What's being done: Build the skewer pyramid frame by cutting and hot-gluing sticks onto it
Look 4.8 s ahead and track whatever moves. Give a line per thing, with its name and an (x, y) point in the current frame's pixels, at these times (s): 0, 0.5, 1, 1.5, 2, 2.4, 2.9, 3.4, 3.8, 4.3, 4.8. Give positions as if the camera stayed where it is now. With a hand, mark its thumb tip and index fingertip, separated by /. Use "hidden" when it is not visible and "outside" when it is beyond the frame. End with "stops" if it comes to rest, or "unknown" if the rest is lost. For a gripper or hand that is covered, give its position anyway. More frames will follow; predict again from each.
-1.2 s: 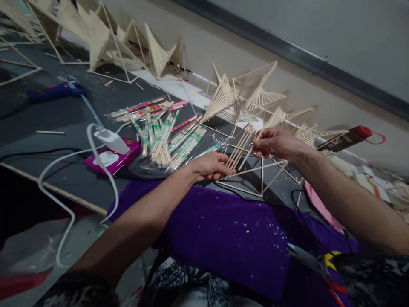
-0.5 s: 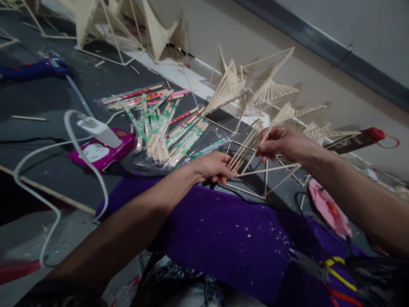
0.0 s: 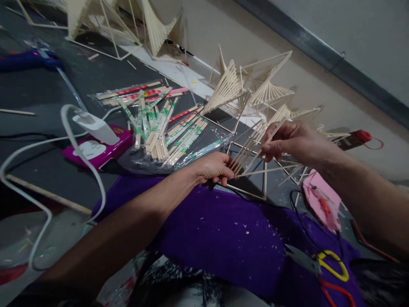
single wooden stick: (265, 146) (274, 163) (270, 162) (270, 161) (268, 161) (267, 160) (265, 157) (263, 153) (260, 154) (257, 153) (255, 153)
left hand: (235, 178)/(240, 175) (240, 180)/(243, 175) (236, 182)/(245, 175) (236, 181)/(244, 176) (238, 181)/(244, 176) (246, 180)/(244, 176) stops
right hand: (261, 148)/(265, 147) (264, 173)/(268, 171) (264, 167)/(268, 167) (264, 166)/(268, 166) (264, 165)/(267, 164) (264, 163)/(266, 162) (263, 160)/(265, 162) (262, 155)/(265, 163) (260, 155)/(265, 162) (268, 148)/(276, 153) (260, 141)/(263, 144)

